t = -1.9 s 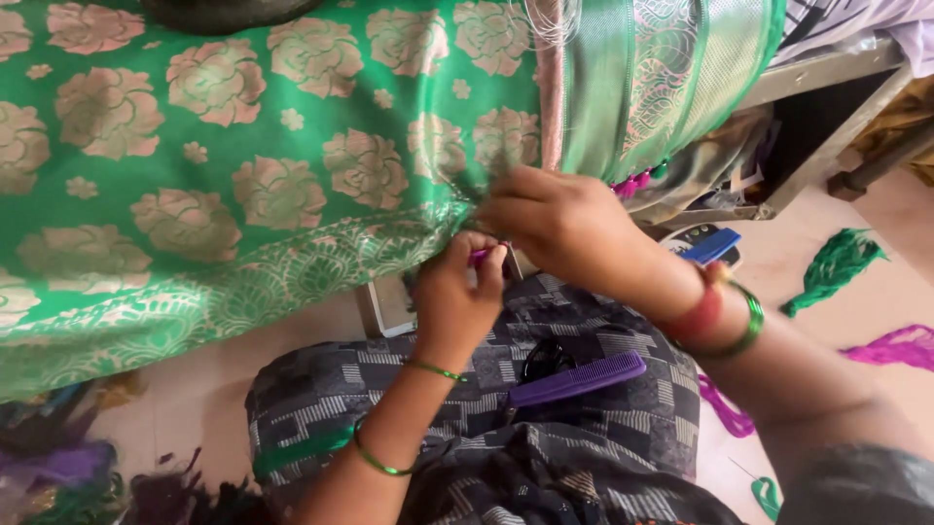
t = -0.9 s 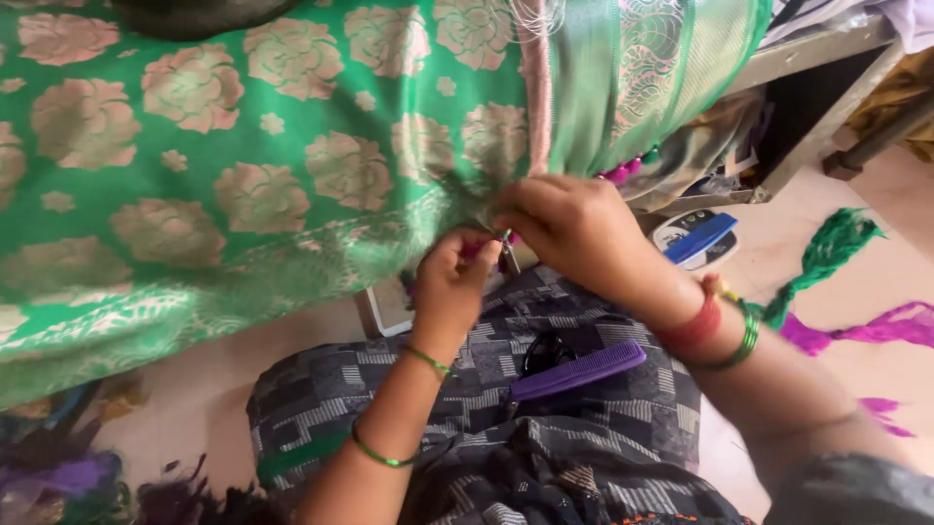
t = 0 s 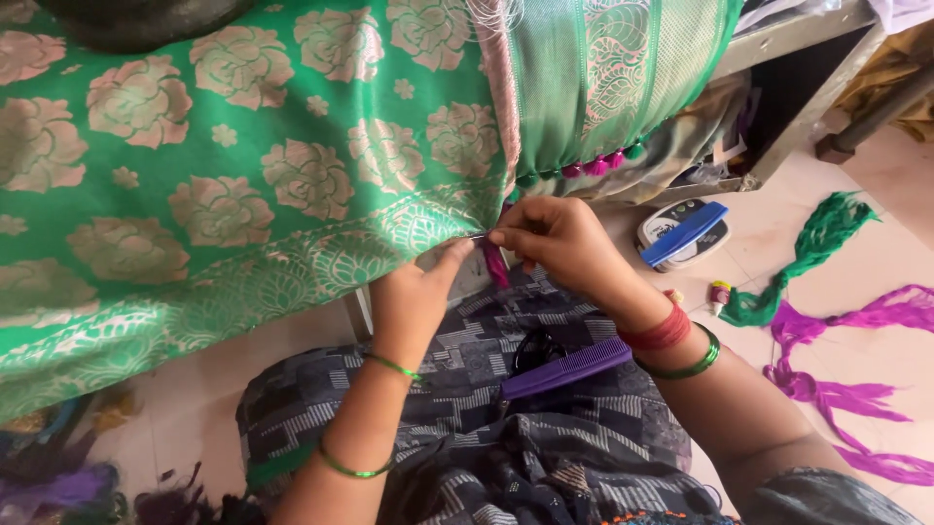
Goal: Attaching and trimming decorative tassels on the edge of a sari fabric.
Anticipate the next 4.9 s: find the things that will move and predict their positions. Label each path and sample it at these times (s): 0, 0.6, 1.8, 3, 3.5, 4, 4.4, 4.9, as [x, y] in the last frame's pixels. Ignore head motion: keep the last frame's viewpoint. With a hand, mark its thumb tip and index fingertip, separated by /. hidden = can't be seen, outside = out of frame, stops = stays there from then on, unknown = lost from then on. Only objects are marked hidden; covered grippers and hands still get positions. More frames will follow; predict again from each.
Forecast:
magenta thread bundle: [495, 262] [492, 246] [502, 289] [493, 259] [499, 249] [482, 294] [490, 267] [501, 286]
left hand: [467, 243]/[450, 231] [492, 258]/[488, 250] [503, 268]/[497, 262] [474, 238]/[461, 247] [499, 253]/[494, 245] [465, 252]/[469, 253] [480, 253]/[480, 254] [467, 234]/[465, 241]
right hand: [496, 238]/[498, 240] [519, 262]/[507, 250] [502, 227]/[509, 222] [540, 253]/[511, 238] [514, 239]/[510, 226] [488, 262]/[467, 236] [509, 251]/[494, 238] [534, 234]/[543, 232]

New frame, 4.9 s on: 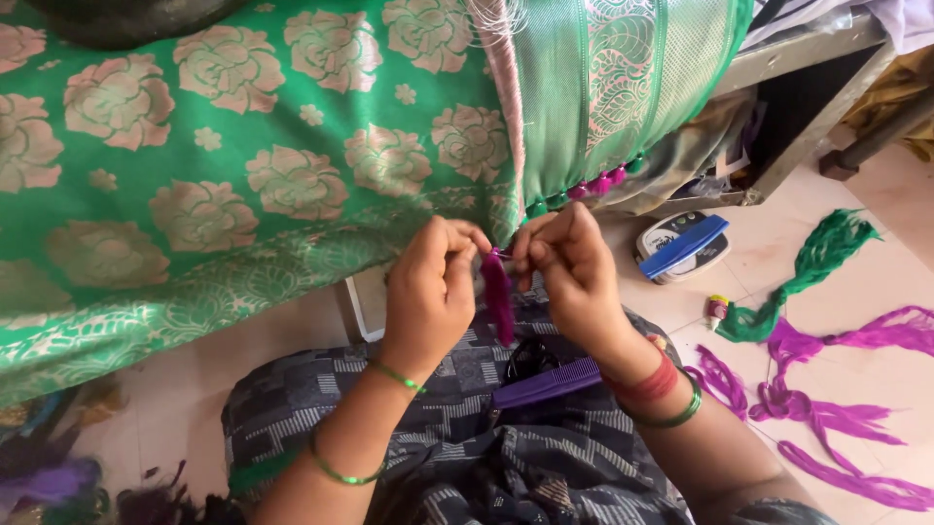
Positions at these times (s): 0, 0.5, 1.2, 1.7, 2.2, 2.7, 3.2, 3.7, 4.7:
purple comb: [552, 384] [552, 384] [607, 341] [656, 408] [656, 408] [656, 408] [656, 408] [656, 408] [705, 372]
black-handled scissors: [522, 367] [522, 367] [560, 337] [615, 370] [595, 307] [655, 273] [602, 238] [599, 266] [553, 369]
magenta thread bundle: [498, 296] [480, 245] [484, 238] [490, 261] [482, 274] [485, 260] [481, 259] [455, 281] [424, 296]
green floral sari: [321, 160] [316, 196] [320, 149] stops
left hand: [466, 242]/[463, 249] [486, 261]/[484, 257] [478, 251]/[472, 246] [465, 240]/[462, 242] [467, 245]/[465, 246] [491, 222]/[495, 214] [486, 235]/[496, 236] [454, 253]/[465, 251] [416, 282]/[432, 284]
right hand: [534, 245]/[542, 243] [504, 298]/[500, 287] [602, 330]/[604, 319] [642, 438]/[640, 407] [627, 370]/[636, 363] [687, 334]/[694, 297] [634, 302]/[632, 245] [628, 308]/[636, 286] [723, 388]/[740, 375]

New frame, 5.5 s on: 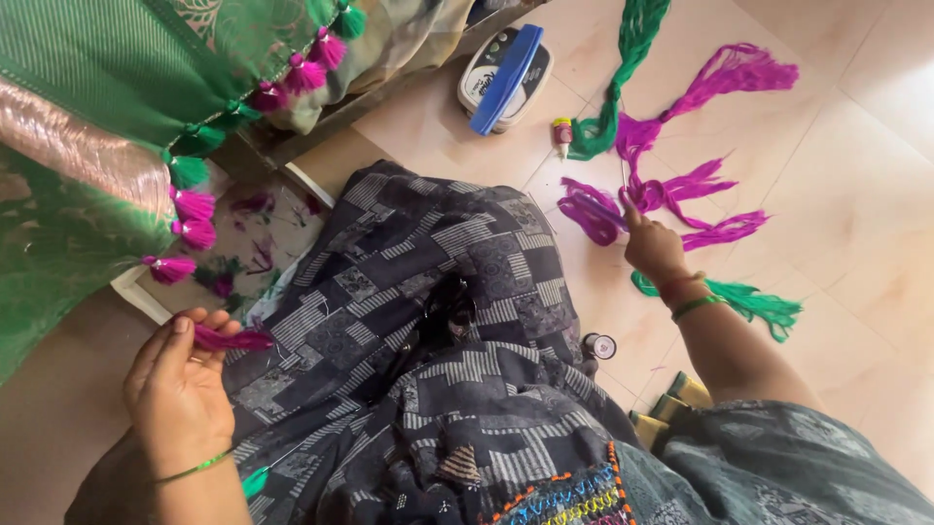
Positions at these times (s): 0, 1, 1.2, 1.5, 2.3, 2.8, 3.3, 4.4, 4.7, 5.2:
purple comb: [601, 211] [432, 332] stops
magenta thread bundle: [226, 338] [285, 307] [243, 278] [205, 349] [114, 516] outside stops
green thread bundle: [254, 483] [254, 483] [254, 483] [254, 483] [254, 483] [219, 516] [305, 360] hidden hidden hidden
green floral sari: [102, 146] [102, 146] [102, 146] outside outside outside outside outside outside outside
left hand: [180, 324]/[191, 315] [225, 282]/[264, 272] [198, 274]/[197, 249] [12, 334]/[87, 270] outside [270, 358]/[274, 353] [257, 298]/[265, 271] [182, 330]/[179, 304] [169, 353]/[138, 325] [195, 343]/[181, 326]
right hand: [638, 238]/[632, 207] [367, 327]/[337, 291] [355, 263]/[334, 252] [393, 190]/[402, 190] [212, 433]/[211, 423] [319, 445]/[318, 442] [373, 297]/[371, 281] [291, 272]/[281, 280] [285, 289]/[268, 297] [228, 315]/[229, 316]

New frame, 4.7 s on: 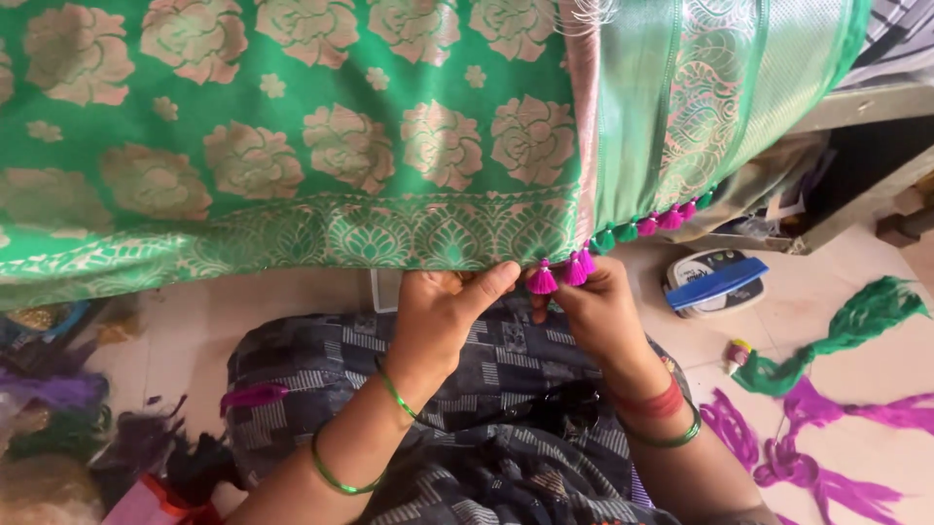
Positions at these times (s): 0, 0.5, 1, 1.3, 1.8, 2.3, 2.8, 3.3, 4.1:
green thread bundle: hidden hidden [497, 297] hidden hidden hidden hidden hidden [462, 300]
left hand: [509, 269]/[503, 242] [510, 274]/[509, 258] [510, 255]/[522, 244] [516, 251]/[529, 247] [507, 249]/[525, 246] [501, 248]/[528, 250] [498, 246]/[523, 251] [498, 248]/[519, 256] [502, 246]/[505, 267]
right hand: [546, 281]/[532, 277] [527, 271]/[524, 272] [564, 270]/[546, 275] [581, 260]/[590, 266] [536, 292]/[533, 282] [538, 292]/[533, 284] [534, 291]/[530, 280] [519, 287]/[517, 280] [542, 254]/[541, 250]

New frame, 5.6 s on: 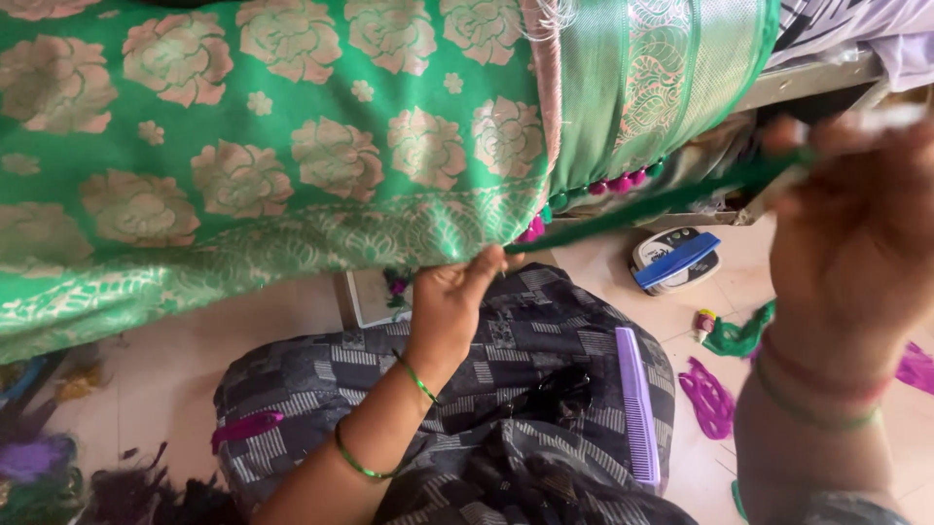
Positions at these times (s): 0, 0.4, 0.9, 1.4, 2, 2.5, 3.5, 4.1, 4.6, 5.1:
purple comb: [636, 404] [636, 404] [636, 404] [636, 404] [603, 281] [587, 254] [469, 395] stops
green thread bundle: [649, 207] [512, 314] [494, 267] [510, 281] [497, 263] [492, 294] [503, 290] [496, 311] [498, 300] [500, 290]
green floral sari: [347, 157] [367, 158] [358, 155] [385, 177] [368, 161] [341, 147] [348, 152] [338, 167] [334, 168] [356, 165]
left hand: [491, 250]/[505, 257] [514, 261]/[514, 245] [487, 267]/[497, 262] [493, 236]/[489, 206] [508, 236]/[518, 235] [502, 239]/[510, 254] [497, 265]/[491, 246] [508, 264]/[521, 263] [515, 268]/[516, 268] [505, 257]/[506, 274]
right hand: [927, 160]/[879, 164] [556, 396]/[543, 411] [505, 230]/[493, 222] [599, 309]/[610, 293] [601, 297]/[564, 266] [561, 262]/[533, 249] [520, 259]/[503, 258] [639, 112]/[632, 117] [632, 164]/[612, 177] [770, 245]/[739, 263]

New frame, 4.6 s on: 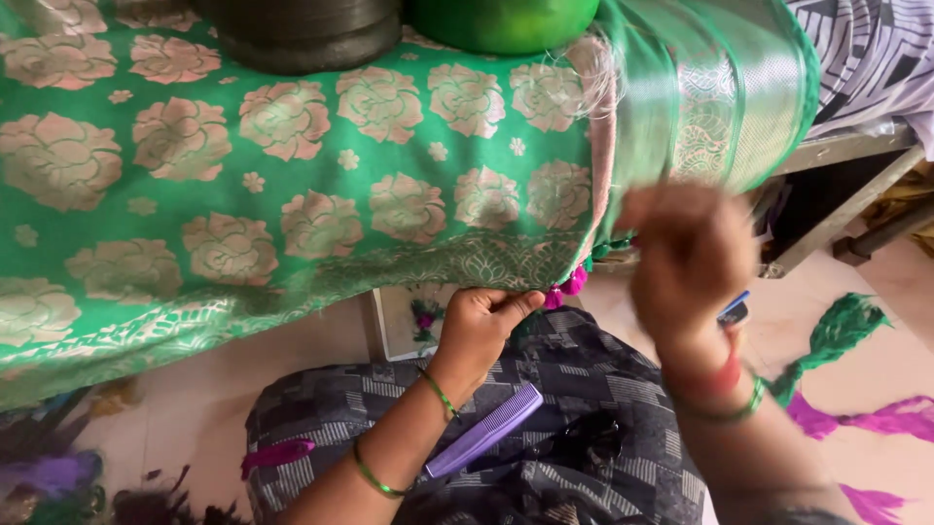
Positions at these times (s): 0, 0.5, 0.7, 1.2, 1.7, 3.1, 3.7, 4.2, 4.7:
green thread bundle: [522, 330] [524, 320] [525, 327] [527, 348] [515, 306] hidden [494, 334] stops
green floral sari: [372, 197] [392, 195] [402, 190] [406, 190] [400, 190] [364, 189] [386, 184] [390, 190] [393, 194]
left hand: [540, 299]/[540, 299] [530, 289]/[531, 305] [533, 285]/[538, 296] [538, 284]/[543, 304] [519, 268]/[517, 285] [490, 287]/[492, 277] [507, 301]/[509, 294] [513, 294]/[508, 286] [501, 305]/[504, 296]
right hand: [664, 208]/[646, 219] [797, 289]/[765, 306] [897, 277]/[885, 271] [549, 342]/[562, 300] [648, 330]/[647, 299] [494, 266]/[492, 259] [551, 318]/[536, 304] [512, 276]/[493, 270] [554, 324]/[531, 312]

